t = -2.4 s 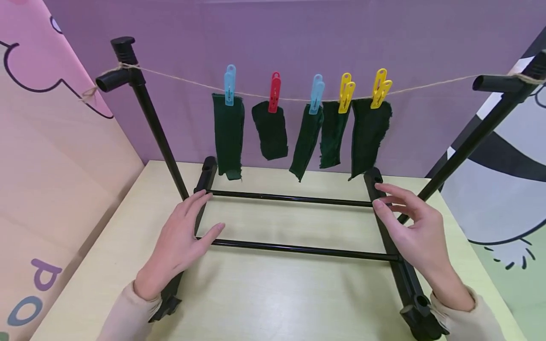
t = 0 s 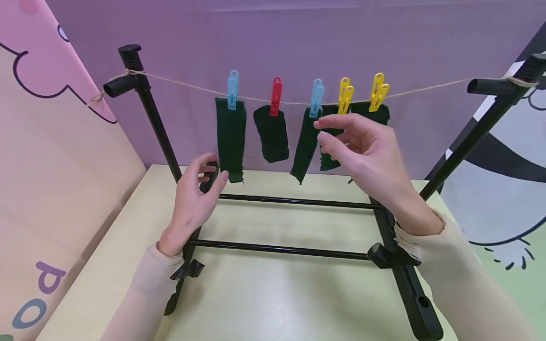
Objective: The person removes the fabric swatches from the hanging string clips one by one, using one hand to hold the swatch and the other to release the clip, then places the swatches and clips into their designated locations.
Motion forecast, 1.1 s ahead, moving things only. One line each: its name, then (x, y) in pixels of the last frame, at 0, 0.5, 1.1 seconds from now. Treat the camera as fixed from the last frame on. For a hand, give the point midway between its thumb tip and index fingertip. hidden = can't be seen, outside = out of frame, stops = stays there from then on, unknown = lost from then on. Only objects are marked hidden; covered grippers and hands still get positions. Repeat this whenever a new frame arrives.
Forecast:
left hand: (233, 165) (236, 157) (236, 147)
right hand: (328, 133) (312, 105) (289, 83)

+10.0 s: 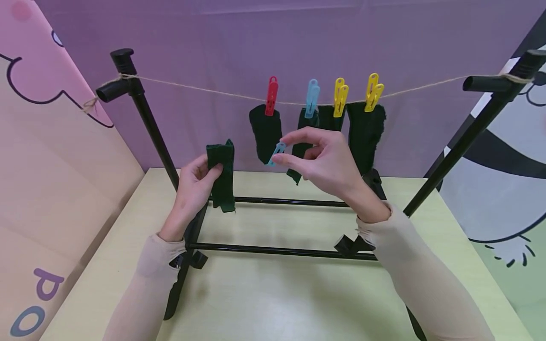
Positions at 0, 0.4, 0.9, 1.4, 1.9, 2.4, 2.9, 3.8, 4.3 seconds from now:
long dark green fabric swatch: (222, 176) (223, 181) (220, 184) (219, 192) (215, 205) (216, 218) (215, 223) (205, 241) (202, 242)
light blue clothespin: (276, 155) (285, 160) (299, 170) (310, 177) (316, 180) (322, 185) (328, 188) (345, 199) (349, 204)
left hand: (236, 162) (236, 168) (234, 170) (232, 178) (230, 185) (228, 202) (232, 206) (221, 223) (219, 228)
right hand: (290, 153) (298, 158) (314, 168) (325, 173) (330, 175) (336, 179) (342, 183) (359, 193) (362, 198)

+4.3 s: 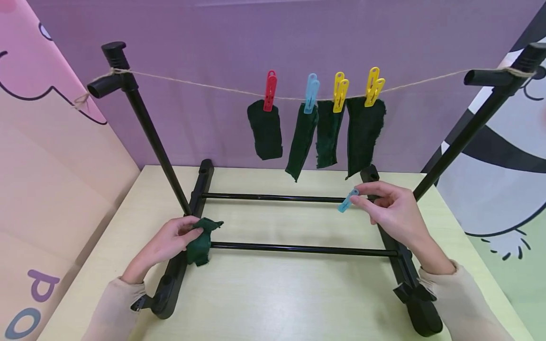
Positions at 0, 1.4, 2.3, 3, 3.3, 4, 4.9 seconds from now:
long dark green fabric swatch: (200, 241) (203, 245) (201, 266) stops
light blue clothespin: (348, 201) (369, 232) (366, 266) (364, 271) stops
left hand: (217, 226) (214, 238) (213, 258) (211, 260) (212, 260) (215, 258) (214, 250)
right hand: (361, 195) (378, 226) (378, 259) (381, 268) (380, 269) (379, 269) (380, 255)

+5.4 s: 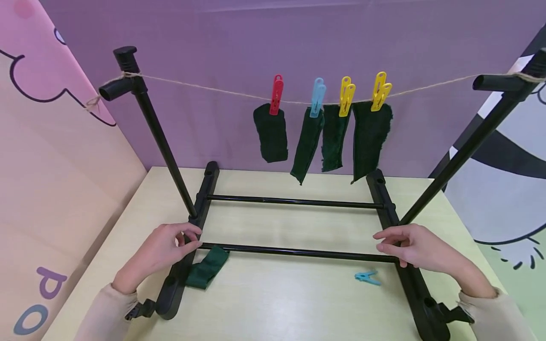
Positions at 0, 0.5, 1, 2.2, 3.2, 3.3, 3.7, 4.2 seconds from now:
left hand: (214, 237) (224, 229) (232, 223) (247, 204) (260, 187) (261, 184) (263, 176) (268, 163)
right hand: (382, 241) (377, 227) (371, 212) (351, 181) (332, 160) (331, 158) (324, 149) (314, 127)

